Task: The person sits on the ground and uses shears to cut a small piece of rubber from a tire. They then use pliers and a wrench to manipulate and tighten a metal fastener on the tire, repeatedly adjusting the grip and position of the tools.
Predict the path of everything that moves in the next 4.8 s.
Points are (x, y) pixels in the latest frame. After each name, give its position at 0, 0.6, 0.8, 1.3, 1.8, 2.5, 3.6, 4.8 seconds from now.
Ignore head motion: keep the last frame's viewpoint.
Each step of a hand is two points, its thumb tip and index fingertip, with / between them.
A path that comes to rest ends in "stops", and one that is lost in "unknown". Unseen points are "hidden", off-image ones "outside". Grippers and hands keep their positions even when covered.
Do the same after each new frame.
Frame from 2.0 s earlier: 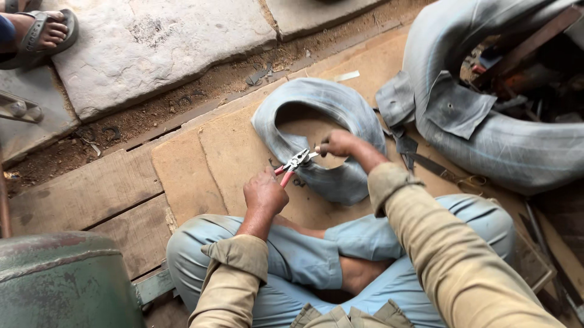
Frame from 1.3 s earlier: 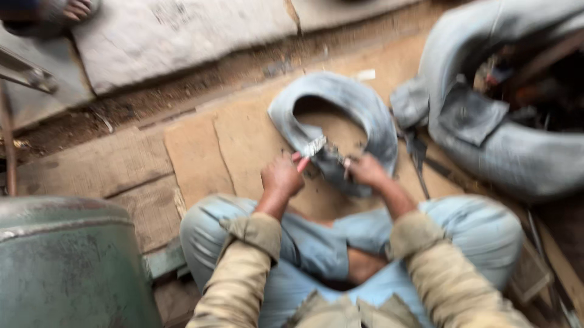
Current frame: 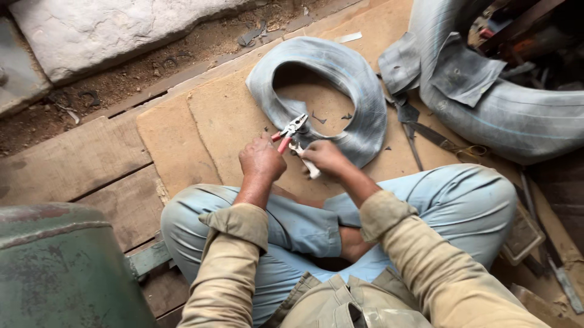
red-handled pliers: (289, 131) (303, 145) (307, 154) (305, 150) (308, 147) (300, 160) (309, 149) (309, 150)
small steel wrench: (306, 160) (338, 154) (338, 156) (347, 125) (321, 126) hidden (320, 130) (349, 145)
small grey inner tube: (347, 71) (373, 100) (386, 112) (376, 99) (360, 78) (353, 81) (351, 76) (355, 84)
left hand: (277, 151)/(266, 142) (302, 155)/(279, 151) (306, 162)/(283, 155) (301, 157)/(280, 155) (289, 154)/(282, 150) (285, 159)/(284, 152) (292, 157)/(284, 153) (291, 157)/(284, 150)
right hand: (303, 146)/(305, 153) (344, 162)/(346, 159) (342, 167)/(344, 164) (352, 127)/(349, 122) (331, 116)/(323, 123) (310, 154)/(312, 146) (327, 118)/(324, 124) (353, 145)/(353, 147)

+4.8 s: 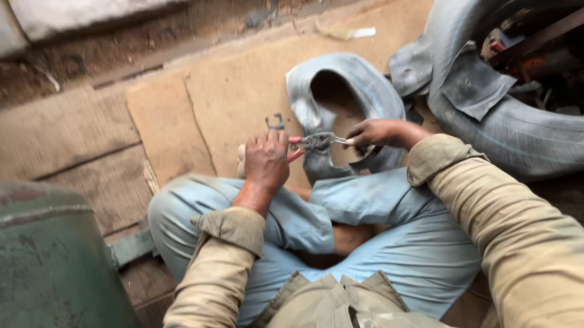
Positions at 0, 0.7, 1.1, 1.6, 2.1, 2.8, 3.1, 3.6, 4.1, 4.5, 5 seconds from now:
small steel wrench: (345, 141) (331, 137) (321, 134) (342, 147) (323, 126) (340, 143) (342, 119) (338, 122) (333, 124) (339, 123) (347, 122)
left hand: (288, 148)/(281, 141) (289, 151)/(282, 141) (302, 153)/(283, 146) (302, 148)/(283, 142) (301, 150)/(283, 141) (297, 145)/(280, 140) (289, 148)/(281, 143) (293, 148)/(288, 140) (293, 147)/(287, 141) (285, 148)/(284, 142) (291, 145)/(284, 139)
right hand: (350, 141)/(348, 143) (317, 128)/(322, 122) (326, 121)/(329, 121) (343, 143)/(342, 145) (342, 122)/(335, 123) (336, 146)/(334, 146) (353, 120)/(349, 116) (327, 129)/(327, 123) (343, 123)/(337, 119) (323, 121)/(326, 120) (353, 123)/(350, 121)

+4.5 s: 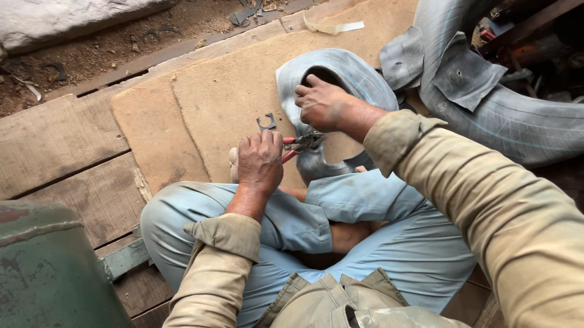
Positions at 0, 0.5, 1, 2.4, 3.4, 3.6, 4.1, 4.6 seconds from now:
small steel wrench: (331, 122) (339, 121) hidden (320, 122) (337, 133) (337, 113) (316, 123) (334, 126)
left hand: (277, 150)/(275, 144) (282, 147)/(275, 141) (281, 147)/(276, 140) (287, 144)/(279, 139) (293, 143)/(279, 138) (284, 144)/(276, 139) (284, 145)/(277, 139) (294, 145)/(279, 137)
right hand: (315, 121)/(318, 120) (345, 122)/(342, 119) (315, 118)/(318, 118) (328, 117)/(328, 117) (338, 137)/(336, 132) (340, 117)/(336, 112) (320, 115)/(319, 120) (337, 124)/(333, 119)

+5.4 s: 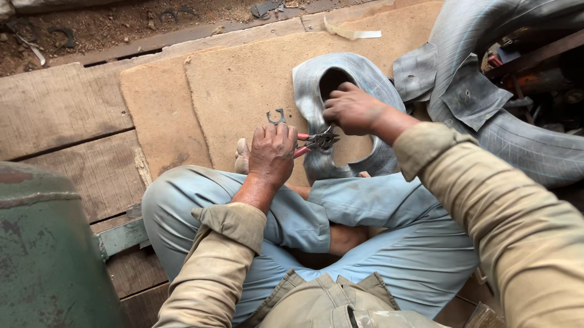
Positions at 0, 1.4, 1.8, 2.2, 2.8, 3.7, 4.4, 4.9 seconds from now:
red-handled pliers: (315, 141) (304, 144) (299, 137) (300, 148) (290, 141) (293, 149) (298, 152) (307, 158)
small steel wrench: (328, 129) (332, 144) (344, 124) (344, 127) (348, 123) (327, 138) (324, 144) (329, 146)
small grey inner tube: (369, 77) (363, 81) (368, 81) (383, 98) (387, 103) (386, 113) stops
left hand: (296, 145)/(287, 138) (293, 142)/(279, 135) (281, 146)/(272, 136) (294, 154)/(275, 141) (273, 159)/(269, 150) (281, 164)/(269, 152) (291, 162)/(274, 153) (296, 164)/(280, 153)
right hand: (336, 127)/(336, 125) (327, 146)/(325, 139) (345, 126)/(343, 125) (347, 129)/(344, 129) (353, 127)/(350, 125) (332, 140)/(329, 135) (325, 148)/(323, 141) (327, 152)/(324, 146)

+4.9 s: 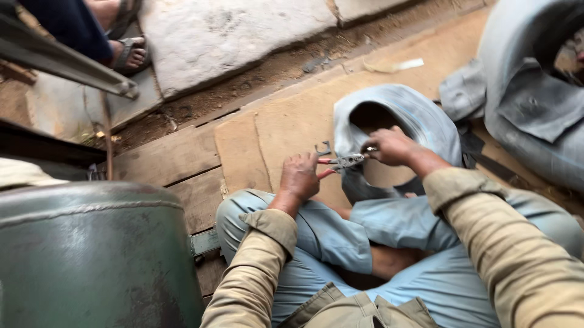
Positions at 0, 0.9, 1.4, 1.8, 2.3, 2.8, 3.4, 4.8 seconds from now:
red-handled pliers: (339, 163) (329, 156) (330, 155) (332, 156) (331, 152) (330, 158) (341, 164) (340, 163)
small steel wrench: (368, 153) (371, 142) (360, 146) (351, 144) (355, 169) (360, 151) stops
left hand: (329, 169)/(315, 161) (320, 165)/(310, 159) (319, 164)/(306, 159) (323, 165)/(307, 158) (320, 164)/(308, 156) (320, 166)/(310, 159) (333, 172)/(322, 163) (327, 172)/(315, 166)
right hand: (366, 158)/(364, 154) (379, 144)/(377, 145) (362, 146)/(362, 145) (354, 144)/(352, 140) (353, 165)/(350, 168) (365, 151)/(366, 155) (368, 151)/(370, 149) (363, 152)/(368, 151)

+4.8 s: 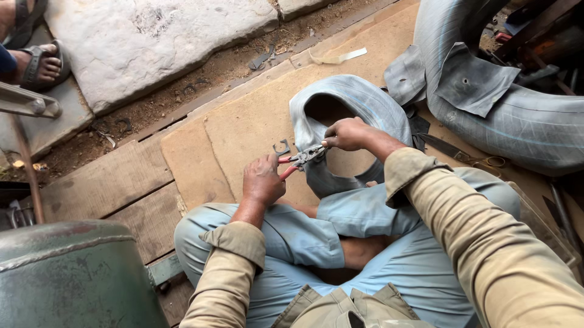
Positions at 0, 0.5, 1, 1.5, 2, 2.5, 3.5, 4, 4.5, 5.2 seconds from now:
red-handled pliers: (302, 159) (303, 155) (301, 151) (300, 151) (300, 152) (300, 153) (292, 151) (292, 148) stops
small steel wrench: (324, 146) (326, 159) (335, 132) (347, 98) (336, 133) (340, 128) (337, 118) (320, 139) (314, 136) (326, 154)
small grey inner tube: (370, 99) (367, 100) (369, 93) (368, 81) (368, 90) (371, 91) (365, 88) (369, 90) (365, 86) (367, 95)
left hand: (290, 170)/(277, 164) (294, 165)/(282, 159) (294, 161)/(280, 157) (292, 161)/(279, 156) (295, 160)/(280, 157) (295, 162)/(277, 159) (282, 162)/(270, 158) (284, 159)/(271, 155) (286, 160)/(270, 154) (276, 162)/(268, 154)
right hand: (324, 145)/(328, 142) (326, 161)/(327, 167) (348, 136)/(348, 146) (348, 101)/(354, 101) (343, 134)/(343, 134) (338, 141)/(348, 131) (343, 121)/(344, 119) (324, 138)/(327, 140) (316, 135)/(320, 132) (329, 158)/(329, 162)

